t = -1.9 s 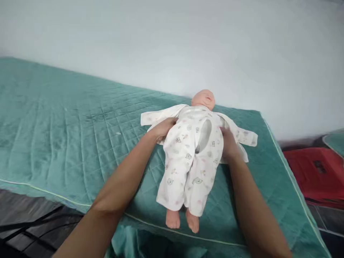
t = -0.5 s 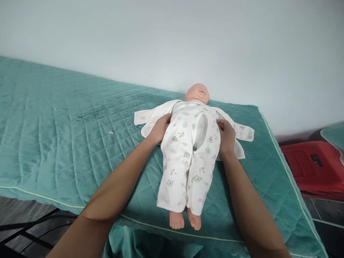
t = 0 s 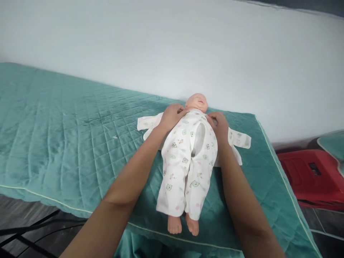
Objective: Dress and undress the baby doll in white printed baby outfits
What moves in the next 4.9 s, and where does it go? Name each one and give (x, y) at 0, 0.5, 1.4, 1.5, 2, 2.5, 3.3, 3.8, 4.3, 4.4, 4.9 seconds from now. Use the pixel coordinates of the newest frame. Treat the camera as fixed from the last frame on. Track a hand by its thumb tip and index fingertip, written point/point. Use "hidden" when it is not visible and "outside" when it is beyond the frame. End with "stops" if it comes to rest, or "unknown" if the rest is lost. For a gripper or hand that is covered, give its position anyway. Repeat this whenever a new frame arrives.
white printed baby pants: (189, 159) (188, 163) (188, 159) (187, 157) (190, 166) (190, 168) (188, 170) (193, 174) (193, 182) (191, 181) (189, 175)
left hand: (187, 111)/(184, 115) (188, 117)/(182, 120) (183, 116)/(188, 113) (181, 119)/(185, 113) (164, 180)/(173, 170) (167, 211)/(176, 202) (190, 220)/(195, 220) (195, 223)/(196, 218) (189, 235)/(198, 232) (188, 244)/(197, 238) (175, 227)/(176, 222)
right hand: (208, 117)/(208, 119) (204, 120)/(207, 127) (206, 119)/(200, 116) (208, 122)/(201, 117) (197, 192)/(200, 170) (185, 207)/(181, 195) (199, 219)/(203, 209) (207, 224)/(202, 222) (217, 246)/(215, 250) (215, 246)/(212, 250) (184, 236)/(176, 223)

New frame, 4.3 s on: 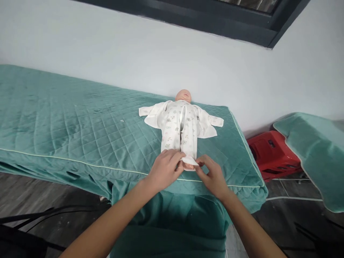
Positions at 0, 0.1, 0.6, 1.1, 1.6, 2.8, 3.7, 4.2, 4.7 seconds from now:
white printed baby shirt: (182, 109) (182, 109) (182, 109) (182, 109) (182, 109) (182, 109) (182, 109) (183, 117) (182, 116)
left hand: (180, 161)/(184, 159) (179, 165)/(184, 163) (171, 166)/(171, 164) (170, 166)/(167, 168) (156, 151)/(158, 149) (169, 132)/(173, 130) (161, 133)/(165, 135) (152, 124)/(147, 121) (152, 121)/(152, 124)
right hand: (196, 166)/(195, 167) (196, 170)/(194, 171) (177, 167)/(172, 161) (175, 162)/(173, 162) (195, 141)/(191, 138) (191, 139)/(187, 141) (207, 135)/(203, 132) (212, 128)/(215, 131) (190, 132)/(188, 130)

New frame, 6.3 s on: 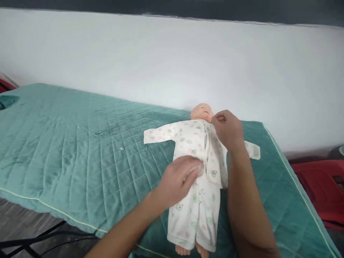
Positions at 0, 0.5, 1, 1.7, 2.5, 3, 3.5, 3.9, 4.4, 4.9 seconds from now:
left hand: (198, 170)/(204, 166) (201, 123)/(202, 129) (201, 119)/(203, 122) (203, 121)/(203, 119) (200, 125)/(204, 126) (198, 122)/(203, 125) (197, 126)/(200, 127) (200, 136)/(202, 134) (204, 135)/(205, 137) (203, 135)/(206, 136)
right hand: (214, 121)/(214, 122) (208, 127)/(211, 132) (205, 119)/(204, 124) (201, 125)/(201, 124) (206, 119)/(205, 127) (207, 119)/(203, 126) (212, 128)/(207, 129) (204, 141)/(207, 139) (206, 140)/(203, 141) (209, 138)/(206, 136)

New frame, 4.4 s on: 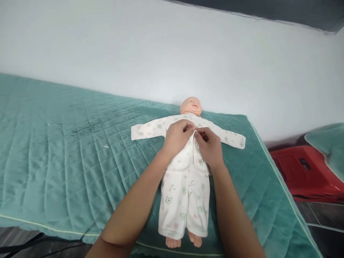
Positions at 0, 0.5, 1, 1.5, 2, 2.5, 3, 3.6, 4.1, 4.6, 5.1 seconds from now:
left hand: (194, 128)/(195, 130) (193, 127)/(196, 129) (192, 129)/(194, 129) (193, 129)/(194, 125) (194, 129)/(191, 124) (191, 129)/(187, 124) (192, 128)/(189, 125) (189, 130)/(192, 130) (192, 135)/(190, 139) (192, 146)/(189, 148) (193, 144)/(188, 145)
right hand: (196, 133)/(194, 134) (199, 130)/(196, 128) (193, 133)/(194, 129) (191, 137)/(194, 130) (190, 136)/(193, 129) (190, 137)/(193, 129) (191, 137)/(194, 129) (190, 138)/(193, 129) (194, 149)/(200, 148) (196, 143)/(203, 152) (192, 140)/(193, 153)

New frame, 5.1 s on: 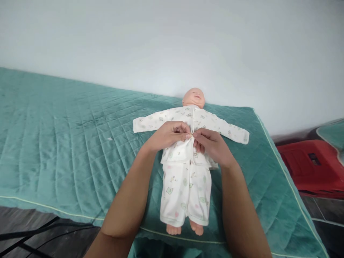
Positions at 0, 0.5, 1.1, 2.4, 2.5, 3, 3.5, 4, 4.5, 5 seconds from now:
left hand: (194, 136)/(189, 137) (191, 136)/(189, 137) (190, 138)/(190, 137) (191, 126)/(196, 118) (191, 125)/(195, 119) (197, 117)/(201, 106) (193, 117)/(196, 110) (194, 117)/(194, 112) (194, 117)/(195, 110) (191, 115)/(193, 108)
right hand: (193, 132)/(195, 145) (195, 131)/(194, 137) (189, 140)/(193, 136) (199, 128)/(198, 119) (201, 127)/(198, 121) (198, 128)/(196, 119) (196, 117)/(193, 112) (196, 112)/(191, 112) (198, 114)/(195, 110) (205, 114)/(202, 110)

